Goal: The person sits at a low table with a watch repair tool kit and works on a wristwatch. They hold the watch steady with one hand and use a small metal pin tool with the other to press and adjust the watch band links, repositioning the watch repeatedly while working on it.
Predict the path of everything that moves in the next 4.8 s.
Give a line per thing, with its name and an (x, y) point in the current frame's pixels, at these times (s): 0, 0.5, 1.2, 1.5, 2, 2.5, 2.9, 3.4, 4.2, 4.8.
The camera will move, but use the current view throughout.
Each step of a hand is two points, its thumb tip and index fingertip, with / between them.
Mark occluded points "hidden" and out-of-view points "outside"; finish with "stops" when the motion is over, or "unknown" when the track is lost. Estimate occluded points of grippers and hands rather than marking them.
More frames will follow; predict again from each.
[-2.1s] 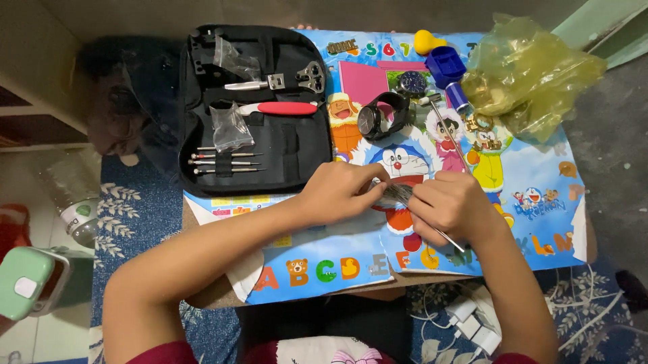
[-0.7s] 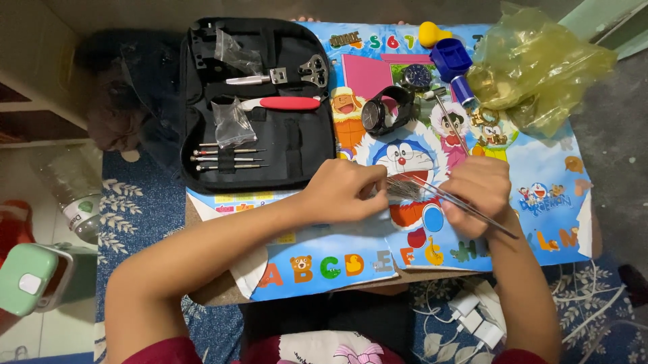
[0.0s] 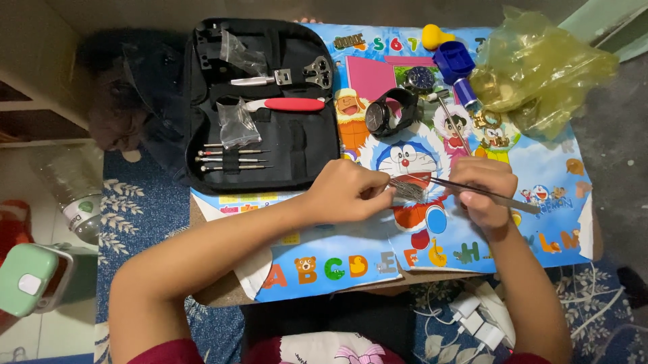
metal tweezers: (478, 191) (478, 188) (458, 201) (452, 203) (447, 204) (442, 206) (442, 210) (436, 219) (442, 214) (450, 213)
left hand: (394, 192)/(363, 203) (393, 193)/(363, 202) (394, 192)/(366, 203) (394, 191)/(366, 203) (392, 206)/(389, 192) (392, 205)/(398, 186) (390, 190)/(391, 178) (393, 187)/(388, 184) stops
right hand: (461, 197)/(448, 197) (462, 195)/(447, 197) (437, 202)/(443, 198) (430, 205)/(434, 197) (427, 205)/(427, 196) (421, 203)/(433, 201) (422, 203)/(427, 200) (419, 209)/(433, 210) (421, 208)/(433, 203) (431, 210)/(436, 201)

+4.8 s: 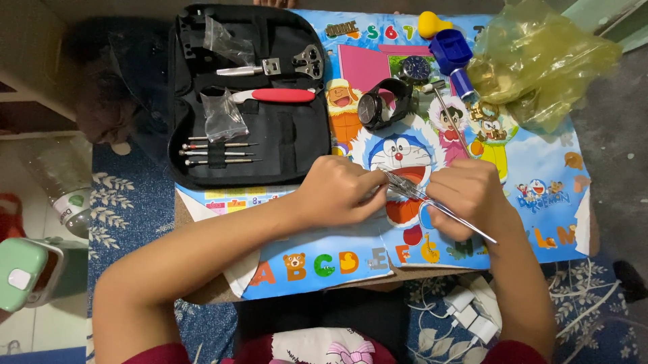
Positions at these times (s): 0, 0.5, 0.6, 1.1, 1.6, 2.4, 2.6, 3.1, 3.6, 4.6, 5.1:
left hand: (386, 186)/(383, 180) (386, 187)/(384, 180) (386, 186)/(384, 179) (386, 186)/(383, 180) (387, 188)/(384, 179) (386, 187)/(384, 180) (386, 192)/(383, 182) (388, 197)/(392, 180) (379, 189)/(386, 185) (376, 189)/(395, 174) (372, 184)/(393, 175)
right hand: (426, 208)/(431, 198) (431, 205)/(444, 203) (432, 204)/(445, 203) (431, 206)/(437, 200) (434, 204)/(445, 202) (415, 200)/(425, 195) (417, 201)/(419, 192) (416, 204)/(418, 192) (415, 203)/(423, 193) (431, 206)/(433, 198) (425, 201)/(436, 199)

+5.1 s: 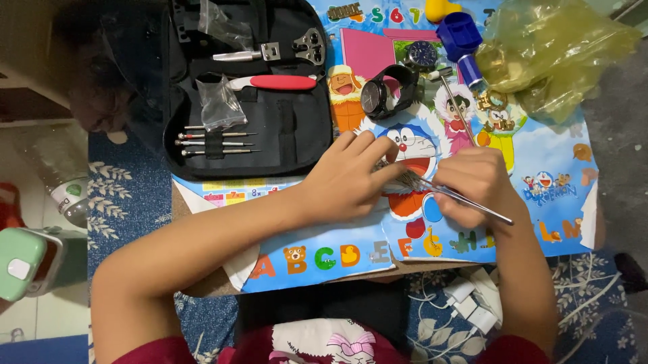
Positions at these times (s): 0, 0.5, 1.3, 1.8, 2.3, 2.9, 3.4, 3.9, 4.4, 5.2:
metal tweezers: (458, 197) (462, 190) (468, 184) (466, 183) (470, 186) (455, 182) (455, 179) (450, 181) (448, 178) (462, 172)
left hand: (377, 175)/(399, 166) (371, 168)/(393, 165) (376, 170)/(394, 173) (374, 173)/(395, 173) (372, 174)/(393, 174) (378, 174)/(392, 177) (373, 168)/(391, 171) (371, 171)/(392, 175) (365, 157)/(379, 165) (367, 158)/(380, 166)
right hand: (431, 193)/(442, 191) (435, 184)/(442, 194) (441, 179)/(452, 193) (442, 179)/(445, 197) (443, 183)/(450, 199) (432, 175)/(439, 195) (435, 173)/(436, 195) (427, 175)/(428, 194) (431, 171)/(425, 191) (445, 170)/(432, 188)

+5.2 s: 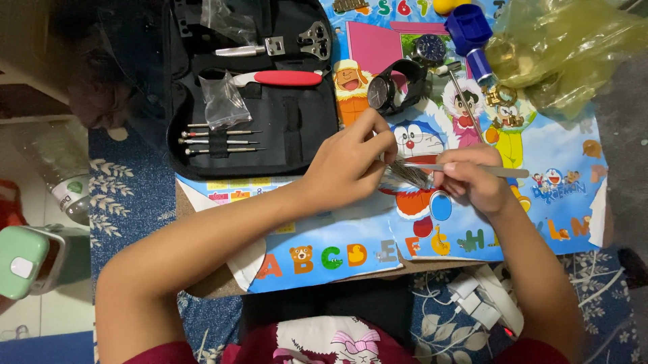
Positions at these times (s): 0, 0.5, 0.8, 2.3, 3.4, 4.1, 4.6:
metal tweezers: (468, 169) (485, 168) (481, 170) (472, 165) (476, 173) stops
left hand: (372, 155)/(386, 163) (373, 155)/(389, 159) (377, 157)/(395, 147) (406, 162)/(407, 145) (413, 169)/(422, 143) (410, 173)/(410, 149) (413, 172)/(418, 134)
right hand: (451, 166)/(437, 184) (475, 168)/(457, 183) (474, 172)/(454, 184) (470, 165)/(439, 167) (468, 167)/(441, 183) (471, 171)/(444, 183) (475, 172)/(447, 183)

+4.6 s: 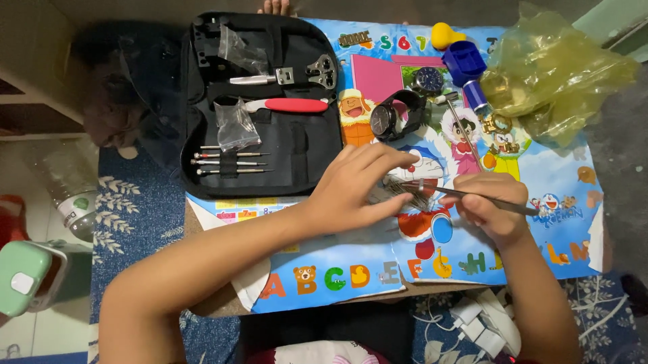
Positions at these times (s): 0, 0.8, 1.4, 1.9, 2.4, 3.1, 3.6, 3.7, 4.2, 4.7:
metal tweezers: (476, 199) (473, 186) (500, 166) (479, 188) (482, 184) (475, 181) (475, 174) (478, 174) (475, 182) (479, 183)
left hand: (413, 194)/(417, 159) (405, 180)/(411, 168) (400, 181)/(410, 170) (403, 196)/(417, 148) (403, 206)/(419, 139) (400, 209)/(421, 141) (395, 205)/(417, 138) (395, 206)/(417, 139) (391, 201)/(407, 151) (388, 199)/(416, 168)
right hand: (472, 195)/(446, 205) (473, 190)/(451, 193) (509, 176)/(483, 164) (477, 191)/(453, 191) (482, 190)/(456, 187) (479, 183)/(449, 183) (481, 174)/(451, 178) (480, 173)/(452, 179) (473, 182)/(454, 195) (474, 182)/(470, 205)

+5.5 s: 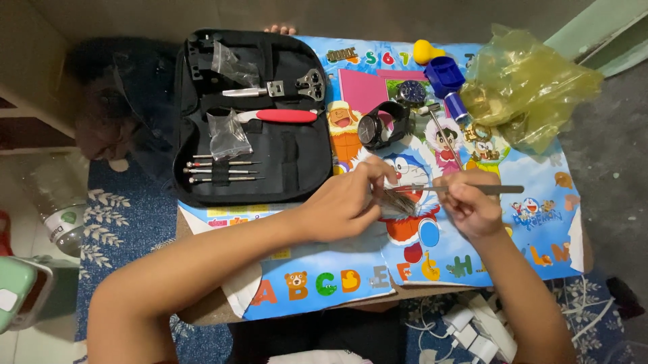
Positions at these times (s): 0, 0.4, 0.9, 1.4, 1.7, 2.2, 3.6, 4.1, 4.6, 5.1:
metal tweezers: (461, 189) (460, 191) (447, 192) (449, 199) (450, 200) (447, 199) (451, 201) (453, 201) (467, 202) (487, 201)
left hand: (378, 201)/(384, 183) (384, 204)/(395, 185) (391, 202)/(399, 179) (386, 197)/(398, 173) (389, 199)/(398, 180) (389, 199)/(380, 189) (389, 193)/(378, 196) (388, 197)/(379, 197) stops
right hand: (455, 186)/(458, 208) (442, 189)/(444, 210) (439, 193)/(432, 208) (435, 197)/(425, 211) (435, 198)/(426, 212) (432, 198)/(424, 211) (434, 200)/(427, 213) (437, 202)/(430, 214) (448, 207)/(441, 214) (472, 184)/(463, 189)

